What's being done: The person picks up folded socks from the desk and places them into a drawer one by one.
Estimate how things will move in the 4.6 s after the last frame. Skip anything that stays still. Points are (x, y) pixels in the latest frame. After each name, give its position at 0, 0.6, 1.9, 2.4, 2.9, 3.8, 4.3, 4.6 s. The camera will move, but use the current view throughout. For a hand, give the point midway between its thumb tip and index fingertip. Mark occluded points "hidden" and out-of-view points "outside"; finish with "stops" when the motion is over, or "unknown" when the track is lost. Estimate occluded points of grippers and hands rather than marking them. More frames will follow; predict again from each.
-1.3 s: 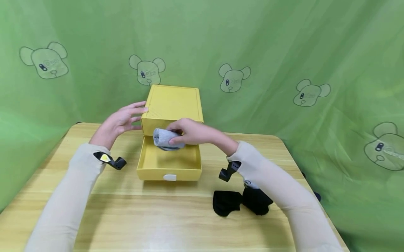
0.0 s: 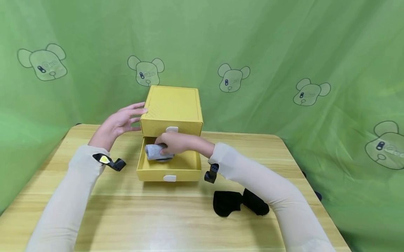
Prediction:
folded gray socks: (255, 183) (255, 183) (255, 183) (255, 183) (255, 183) (256, 182) (253, 179) (249, 175)
right hand: (169, 151) (168, 155) (201, 138) (242, 144) (259, 167) (264, 180) (261, 176) (257, 171)

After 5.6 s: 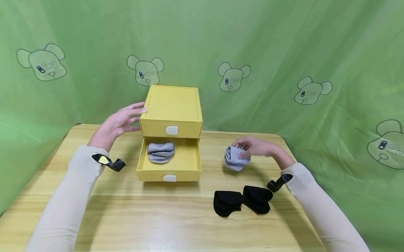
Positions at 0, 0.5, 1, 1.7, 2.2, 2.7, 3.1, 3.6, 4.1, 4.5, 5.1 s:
folded gray socks: (237, 158) (217, 147) (193, 149) (183, 160) stops
right hand: (244, 153) (226, 143) (201, 144) (190, 156) (192, 157) (192, 158) (191, 156) (182, 157) (173, 194) (176, 184) (178, 176)

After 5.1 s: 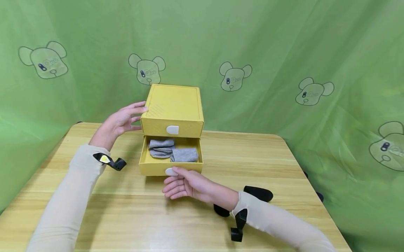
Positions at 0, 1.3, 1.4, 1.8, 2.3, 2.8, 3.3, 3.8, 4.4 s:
yellow drawer with white tab: (171, 165) (172, 145) stops
yellow drawer with white tab: hidden (165, 155) (165, 155) (165, 155) (165, 155) (171, 157) (171, 157) (171, 163) (170, 172)
right hand: (178, 175) (179, 149) (179, 148) (180, 148) (181, 164) (179, 158) (179, 160) (180, 170) (178, 188)

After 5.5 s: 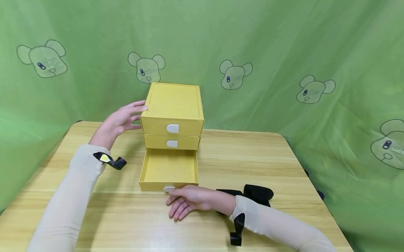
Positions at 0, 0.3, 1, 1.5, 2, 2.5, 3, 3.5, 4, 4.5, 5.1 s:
folded black socks: (229, 193) (229, 193) (229, 193) (228, 202) (226, 199) (221, 186) (214, 168) (203, 156) (188, 150) (174, 157) (163, 165)
right hand: (178, 198) (185, 193) (227, 184) (239, 196) (237, 192) (233, 179) (225, 162) (213, 151) (197, 146) (183, 153) (173, 160)

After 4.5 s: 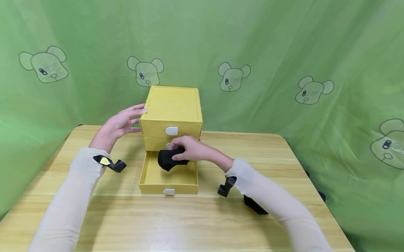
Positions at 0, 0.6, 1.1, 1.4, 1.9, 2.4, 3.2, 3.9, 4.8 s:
folded black socks: (172, 159) (162, 167) (157, 168) (158, 169) (157, 172) stops
right hand: (182, 155) (173, 162) (169, 164) (169, 164) (168, 168) (167, 166) (193, 160) (246, 170) (264, 191)

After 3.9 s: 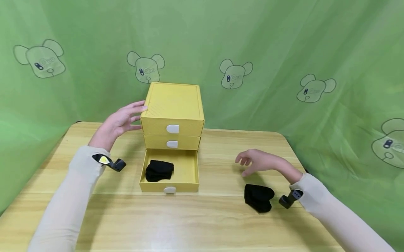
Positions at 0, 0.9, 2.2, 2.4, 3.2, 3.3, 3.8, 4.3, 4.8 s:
folded black socks: (259, 197) (258, 199) (240, 177) (236, 170) (207, 162) (204, 162) (191, 167) (187, 170) (185, 173)
right hand: (248, 168) (265, 190) (245, 168) (240, 162) (211, 151) (207, 151) (196, 157) (193, 160) (191, 163)

